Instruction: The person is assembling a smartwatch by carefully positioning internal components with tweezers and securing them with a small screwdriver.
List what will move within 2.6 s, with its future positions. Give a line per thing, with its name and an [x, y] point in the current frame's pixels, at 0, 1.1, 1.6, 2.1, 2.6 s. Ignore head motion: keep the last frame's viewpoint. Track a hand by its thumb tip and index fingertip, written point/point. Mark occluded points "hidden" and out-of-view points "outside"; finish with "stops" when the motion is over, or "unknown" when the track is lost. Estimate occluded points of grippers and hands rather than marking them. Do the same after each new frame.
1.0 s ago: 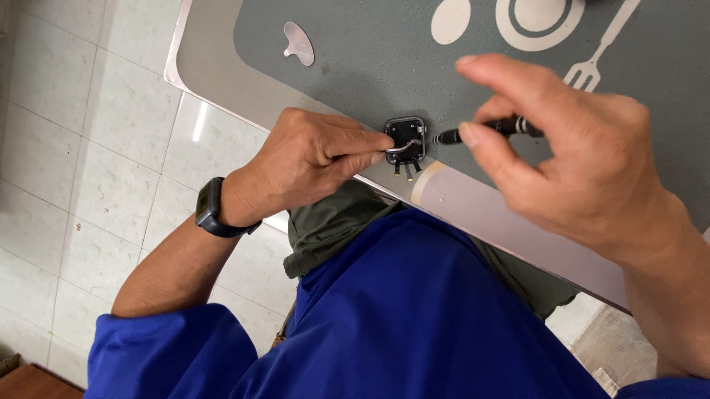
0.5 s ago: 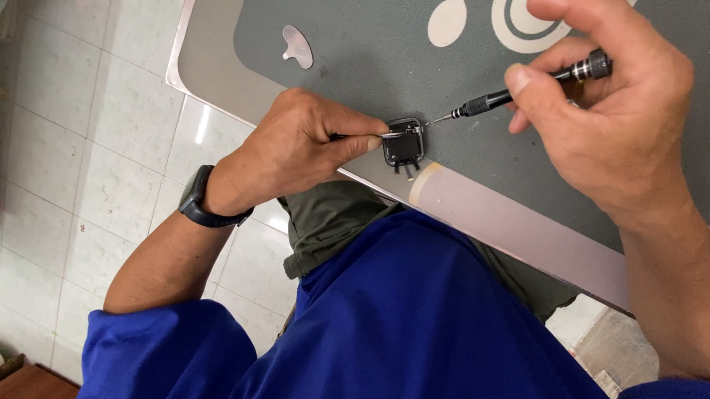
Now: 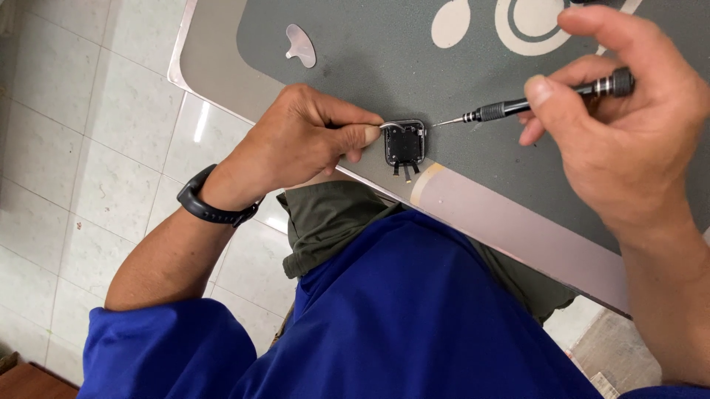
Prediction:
black precision screwdriver: [532, 103] [554, 111] [611, 95] [616, 92] [671, 83]
curved metal tweezers: [375, 127] [380, 119] [455, 99] [403, 64] [350, 43]
tiny silver watch component: hidden [410, 112] [481, 94] [476, 92] hidden
left hand: [379, 131]/[390, 133] [376, 126]/[379, 110] [426, 77]/[439, 90] [411, 61]/[410, 55] [445, 92]/[440, 109]
right hand: [533, 77]/[560, 25] [555, 96]/[599, 39] [614, 75]/[673, 16] [618, 75]/[674, 15] [671, 68]/outside

